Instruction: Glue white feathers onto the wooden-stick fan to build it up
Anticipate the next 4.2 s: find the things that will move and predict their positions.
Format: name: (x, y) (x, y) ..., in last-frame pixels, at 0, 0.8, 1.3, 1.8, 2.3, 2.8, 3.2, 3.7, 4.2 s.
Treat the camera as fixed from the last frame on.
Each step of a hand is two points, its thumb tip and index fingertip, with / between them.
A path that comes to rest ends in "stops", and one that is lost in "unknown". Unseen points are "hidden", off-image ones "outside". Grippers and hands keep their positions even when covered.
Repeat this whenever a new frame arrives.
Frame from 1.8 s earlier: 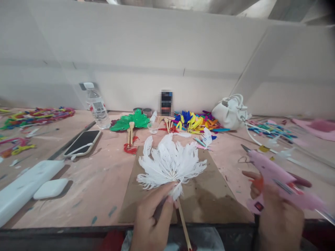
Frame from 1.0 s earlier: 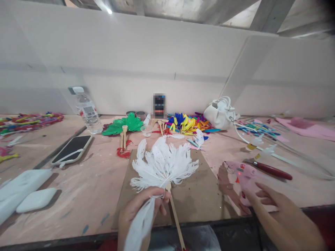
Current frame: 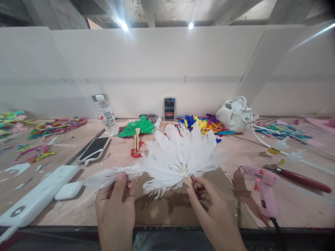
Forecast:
white feather fan with wooden handle: (181, 160) (192, 165) (191, 167) (192, 168) (197, 173) (198, 175) (199, 179) (201, 181) (200, 181)
white feather: (113, 176) (142, 166) (149, 169) (152, 169) (156, 171) (164, 169) (168, 170) (170, 175) (167, 176)
left hand: (126, 172)/(123, 178) (160, 167)/(135, 144) (164, 171)/(143, 145) (165, 173)/(146, 147) (168, 176)/(150, 148) (170, 175)/(152, 149) (163, 171)/(150, 149) (156, 167)/(146, 151) (173, 178)/(159, 153)
right hand: (190, 188)/(189, 188) (194, 189)/(190, 204) (193, 195)/(189, 206) (193, 194)/(190, 208) (191, 195)/(192, 214) (192, 194)/(192, 221) (192, 197)/(198, 225) (194, 198)/(199, 226) (195, 198)/(194, 220)

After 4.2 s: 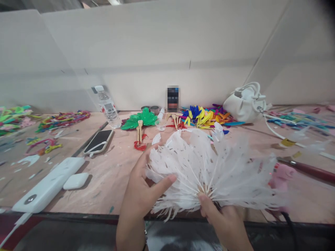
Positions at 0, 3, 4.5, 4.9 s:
left hand: (175, 171)/(161, 145) (177, 178)/(153, 139) (173, 166)/(164, 166) (173, 166)/(166, 167)
right hand: (199, 190)/(197, 211) (202, 192)/(207, 213) (198, 191)/(195, 207) (200, 190)/(196, 197)

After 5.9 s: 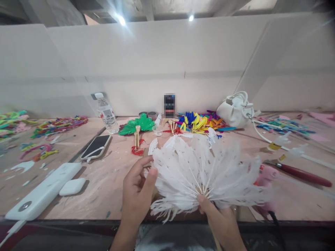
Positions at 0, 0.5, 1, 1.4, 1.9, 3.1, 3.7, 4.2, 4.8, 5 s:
white feather fan with wooden handle: (203, 175) (207, 171) (203, 169) (181, 165) (179, 166) (118, 162) (114, 164) (138, 161) (111, 165) (109, 165)
white feather: hidden hidden hidden hidden hidden (191, 161) (192, 158) (224, 161) (222, 166) (211, 173)
left hand: (157, 165)/(156, 160) (174, 182)/(174, 165) (198, 194)/(199, 188) (171, 177)/(169, 177) (176, 184)/(175, 190) (124, 175)/(129, 178) (122, 176)/(126, 179) (139, 175)/(140, 179) (123, 174)/(123, 182) (124, 173)/(124, 186)
right hand: (196, 193)/(203, 212) (201, 188)/(208, 211) (198, 184)/(197, 201) (181, 199)/(178, 203) (179, 203)/(174, 214) (195, 179)/(182, 170) (195, 172)/(197, 165) (219, 167)/(219, 165) (216, 167)/(217, 164) (208, 172)/(208, 169)

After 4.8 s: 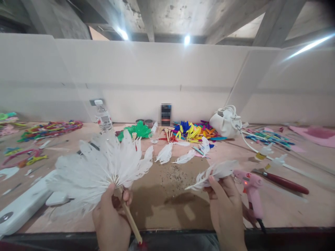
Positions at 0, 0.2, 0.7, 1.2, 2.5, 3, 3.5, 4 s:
white feather fan with wooden handle: (107, 172) (105, 171) (164, 177) (168, 181) (157, 179) (163, 185) (160, 181) (154, 174)
white feather: (215, 174) (204, 181) (204, 179) (204, 182) (185, 179) (185, 176) (185, 171) hidden
left hand: (119, 182)/(117, 190) (120, 181)/(119, 194) (164, 190)/(164, 215) (166, 193)/(165, 220) (153, 190)/(147, 229) (157, 196)/(150, 238) (161, 193)/(155, 230) (155, 182)/(153, 220)
right hand: (209, 175)/(210, 173) (202, 179)/(202, 177) (196, 183)/(198, 181) (194, 185)/(198, 183) (199, 170)/(206, 157) (191, 169)/(192, 158) (189, 170)/(195, 155) unknown

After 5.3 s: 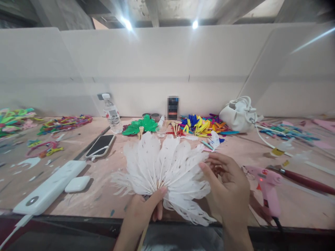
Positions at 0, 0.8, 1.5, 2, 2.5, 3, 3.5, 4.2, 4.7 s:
white feather fan with wooden handle: (161, 173) (159, 172) (168, 166) (164, 165) (165, 167) (157, 167) (149, 169) stops
white feather: (191, 166) (188, 165) (230, 163) (176, 198) (183, 189) (189, 187) (193, 188) (192, 191) (187, 198)
left hand: (166, 185)/(159, 219) (162, 183)/(159, 217) (171, 175)/(161, 166) (168, 174)/(170, 189) (183, 194)/(189, 202) (185, 194)/(191, 183) (189, 197)/(194, 186) (185, 198)/(194, 202) (182, 199)/(189, 211)
right hand: (202, 163)/(208, 157) (198, 164)/(200, 158) (236, 167)/(238, 167) (190, 223)/(184, 213) (196, 188)/(192, 183) (194, 188)/(190, 190) (196, 189)/(193, 194) (197, 191)/(194, 196) (196, 194)/(193, 198)

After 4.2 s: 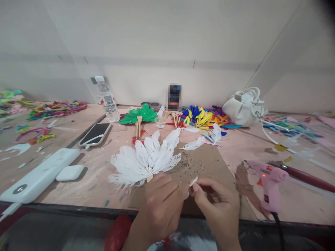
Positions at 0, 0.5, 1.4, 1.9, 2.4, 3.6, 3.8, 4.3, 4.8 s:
white feather: (191, 185) (185, 192) (184, 192) (178, 192) (171, 190) (184, 194) (185, 193) (163, 204) (172, 214)
left hand: (184, 192)/(193, 196) (180, 193)/(187, 205) (182, 193)/(186, 209) (179, 191)/(182, 204) (173, 190)/(178, 202) (181, 194)/(190, 195) (182, 194)/(187, 202) (169, 200)/(172, 216) (179, 197)/(181, 216)
right hand: (196, 185)/(192, 190) (195, 188)/(192, 193) (193, 187)/(190, 194) (193, 187)/(190, 197) (198, 183)/(194, 186) (192, 184)/(187, 188) (193, 185)/(190, 192) (207, 186)/(204, 192) (201, 193)/(192, 195)

